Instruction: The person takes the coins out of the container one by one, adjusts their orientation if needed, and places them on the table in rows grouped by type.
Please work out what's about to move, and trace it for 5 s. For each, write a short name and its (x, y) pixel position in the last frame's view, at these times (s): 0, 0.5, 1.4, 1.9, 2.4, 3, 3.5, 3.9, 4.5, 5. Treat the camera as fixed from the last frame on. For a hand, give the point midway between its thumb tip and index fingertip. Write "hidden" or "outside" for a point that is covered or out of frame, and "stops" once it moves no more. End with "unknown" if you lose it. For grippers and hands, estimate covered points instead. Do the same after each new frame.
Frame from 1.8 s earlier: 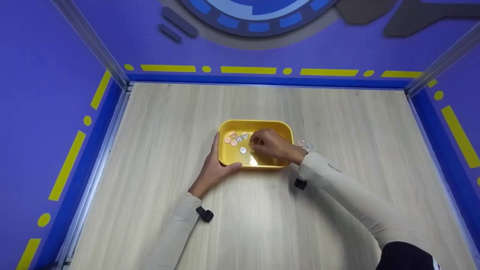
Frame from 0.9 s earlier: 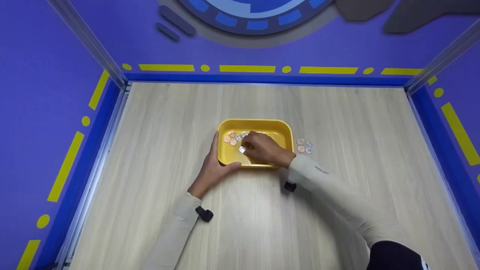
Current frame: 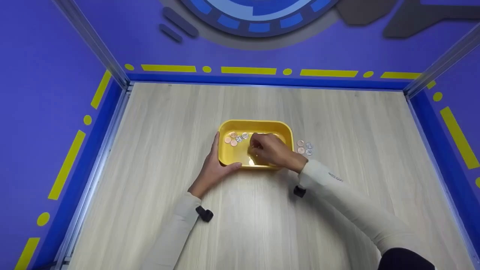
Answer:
silver coin: (257, 147) (265, 145) (289, 142) (298, 147) (309, 155) (309, 159) (309, 159) (309, 158) hidden hidden
right hand: (254, 151) (268, 148) (291, 145) (302, 149) (312, 157) (312, 160) (313, 161) (313, 160) (304, 147) (287, 142)

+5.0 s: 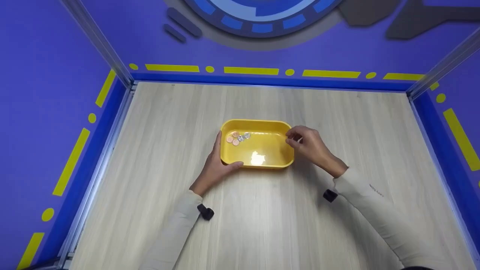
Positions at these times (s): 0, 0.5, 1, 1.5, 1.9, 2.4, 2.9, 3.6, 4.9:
silver coin: (247, 135) (247, 135) (247, 135) (247, 135) (247, 135) (248, 139) hidden hidden (283, 143)
right hand: (288, 141) (274, 139) (264, 139) (255, 140) (250, 141) (250, 144) (250, 145) (259, 148) (285, 148)

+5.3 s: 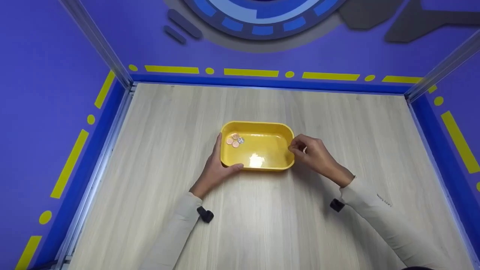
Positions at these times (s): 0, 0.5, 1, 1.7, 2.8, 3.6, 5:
silver coin: (290, 148) (303, 149) (310, 160) (312, 167) (313, 167) hidden hidden
right hand: (293, 151) (305, 152) (314, 162) (316, 170) (314, 160) (292, 146) (256, 148)

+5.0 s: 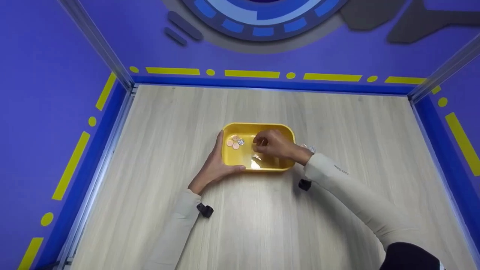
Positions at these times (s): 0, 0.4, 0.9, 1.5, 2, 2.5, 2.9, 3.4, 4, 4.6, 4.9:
copper coin: (235, 146) (235, 146) (235, 146) (235, 146) (235, 146) (236, 148) (242, 150) (251, 153) (262, 156) (284, 146) (294, 144)
right hand: (256, 150) (248, 151) (242, 149) (238, 149) (238, 150) (239, 152) (239, 152) (249, 151) (266, 158) (286, 149) (295, 147)

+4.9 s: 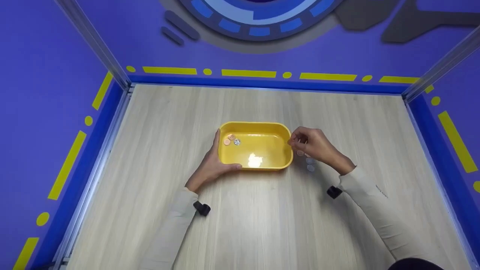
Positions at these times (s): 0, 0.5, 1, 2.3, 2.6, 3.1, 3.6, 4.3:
copper coin: (290, 143) (298, 146) (299, 158) (301, 160) hidden hidden hidden hidden
right hand: (291, 146) (301, 148) (301, 160) (302, 161) (301, 152) (295, 147) (282, 147) (264, 145)

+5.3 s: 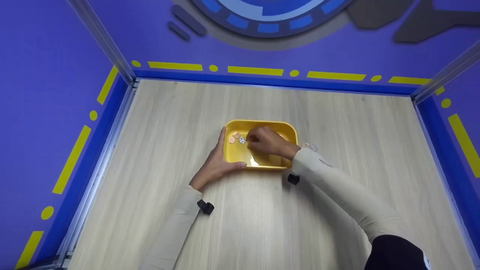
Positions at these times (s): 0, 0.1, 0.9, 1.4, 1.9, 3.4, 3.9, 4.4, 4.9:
silver coin: (241, 140) (241, 140) (242, 142) hidden hidden (296, 142) (304, 150) (311, 165) (316, 173)
right hand: (250, 145) (248, 145) (245, 144) (251, 148) (260, 146) (297, 145) (307, 152) (314, 166) (319, 176)

